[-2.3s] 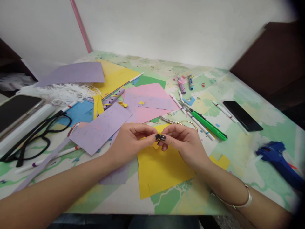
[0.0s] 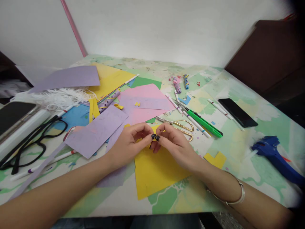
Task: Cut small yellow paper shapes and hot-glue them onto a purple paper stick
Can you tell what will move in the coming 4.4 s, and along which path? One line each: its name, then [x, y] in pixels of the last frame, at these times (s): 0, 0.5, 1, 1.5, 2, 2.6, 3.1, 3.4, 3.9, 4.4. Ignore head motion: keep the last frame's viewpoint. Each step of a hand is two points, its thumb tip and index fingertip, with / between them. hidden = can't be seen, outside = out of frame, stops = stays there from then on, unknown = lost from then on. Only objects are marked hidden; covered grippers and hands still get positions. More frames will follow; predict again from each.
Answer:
gold-handled scissors: [174, 125] [174, 125] [174, 125] [173, 124] [174, 127] [173, 122] [162, 138] stops
small yellow paper piece: [155, 135] [154, 134] [155, 135] [147, 126] [143, 124] [143, 122] [147, 128] stops
left hand: [155, 135]/[155, 140] [153, 131]/[153, 134] [155, 133]/[155, 138] [149, 124]/[147, 128] [143, 121]/[140, 122] [146, 123]/[146, 124] [150, 128]/[153, 130] stops
right hand: [157, 138]/[158, 138] [156, 138]/[155, 138] [160, 137]/[158, 138] [174, 129]/[173, 125] [182, 132]/[179, 126] [167, 127]/[171, 127] [161, 142]/[165, 142] [161, 140]/[165, 141] [160, 140]/[166, 144] [161, 139]/[167, 144]

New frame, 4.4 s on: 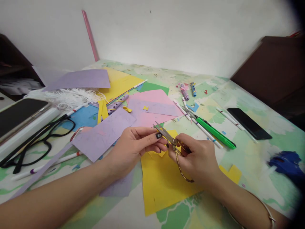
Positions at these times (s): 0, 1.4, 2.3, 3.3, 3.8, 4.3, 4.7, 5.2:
small yellow paper piece: [161, 135] [157, 136] [155, 137] [155, 127] [161, 134] [159, 132] [161, 135] [162, 136]
left hand: [163, 135]/[167, 137] [156, 137]/[163, 142] [153, 140]/[159, 143] [157, 129]/[159, 123] [162, 135]/[163, 132] [161, 135]/[162, 131] [161, 135]/[162, 132] [163, 136]/[164, 134]
right hand: [172, 147]/[178, 153] [173, 146]/[179, 152] [175, 145]/[182, 152] [171, 143]/[180, 147] [170, 144]/[179, 147] [169, 145]/[177, 148] stops

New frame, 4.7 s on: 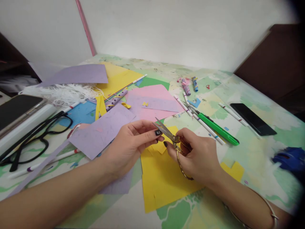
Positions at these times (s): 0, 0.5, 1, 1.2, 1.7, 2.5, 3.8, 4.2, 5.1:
left hand: [161, 131]/[162, 128] [163, 133]/[164, 131] [163, 133]/[164, 131] [163, 133]/[164, 132] [162, 134]/[162, 133] [156, 137]/[161, 133] [158, 135]/[159, 133] [161, 137]/[163, 135] [164, 136]/[165, 134]
right hand: [168, 143]/[178, 145] [170, 144]/[177, 145] [170, 143]/[178, 146] [171, 143]/[179, 148] [173, 143]/[181, 151] [172, 143]/[179, 149] [170, 144]/[180, 149] [169, 145]/[179, 148] [169, 143]/[180, 151]

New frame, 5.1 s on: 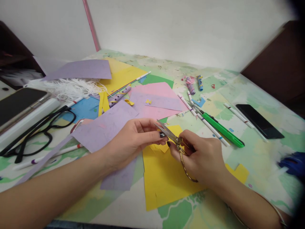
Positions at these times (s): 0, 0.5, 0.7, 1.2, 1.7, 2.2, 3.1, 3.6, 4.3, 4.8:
small yellow paper piece: [164, 134] [163, 132] [162, 132] [161, 131] [160, 130] [158, 129] [158, 127] [161, 130] stops
left hand: [169, 135]/[169, 132] [166, 133]/[166, 131] [165, 133]/[165, 130] [164, 132]/[164, 130] [162, 131]/[162, 128] [161, 131]/[161, 127] [161, 130]/[161, 128] [163, 133]/[165, 129] stops

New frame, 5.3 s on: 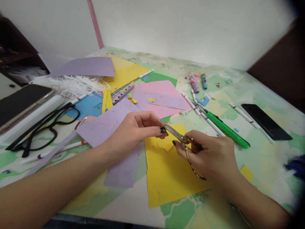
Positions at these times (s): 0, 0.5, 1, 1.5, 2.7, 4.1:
gold-handled scissors: [184, 140] [184, 139] [184, 140] [184, 139] [185, 139] [198, 124]
small yellow paper piece: [164, 128] [164, 126] [164, 126] [163, 126] [160, 125] [170, 142]
left hand: [166, 131]/[166, 130] [165, 126]/[167, 128] [164, 126]/[166, 128] [162, 126]/[164, 127] [159, 125]/[161, 125] [172, 142]/[167, 135]
right hand: [179, 141]/[186, 148] [179, 140]/[187, 147] [180, 140]/[187, 147] [180, 141]/[188, 148] [181, 140]/[189, 147] [180, 141]/[171, 143]

